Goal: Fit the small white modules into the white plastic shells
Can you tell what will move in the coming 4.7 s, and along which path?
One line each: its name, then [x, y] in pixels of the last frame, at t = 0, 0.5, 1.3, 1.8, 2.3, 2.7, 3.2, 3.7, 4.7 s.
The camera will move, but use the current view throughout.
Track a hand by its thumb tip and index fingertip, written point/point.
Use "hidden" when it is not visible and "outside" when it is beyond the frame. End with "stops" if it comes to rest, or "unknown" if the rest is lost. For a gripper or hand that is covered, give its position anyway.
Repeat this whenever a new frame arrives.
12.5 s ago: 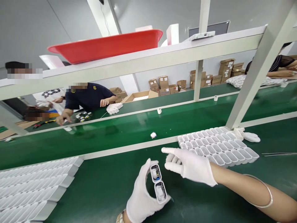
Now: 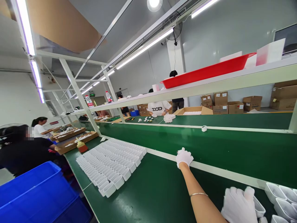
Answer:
white plastic shell: hidden hidden [170, 137] [171, 142] [171, 143] [171, 143] [171, 144] [172, 144] [176, 147]
small white module: hidden [184, 145] [186, 137] [183, 143] [182, 145] [181, 144] [182, 145] stops

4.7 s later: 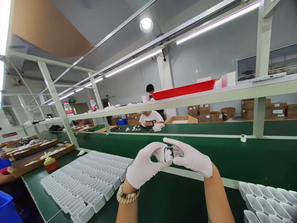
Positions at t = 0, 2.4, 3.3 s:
white plastic shell: [162, 155] [167, 155] [169, 159]
left hand: [168, 161]/[167, 148] [173, 164]/[173, 153] [173, 158]/[171, 157]

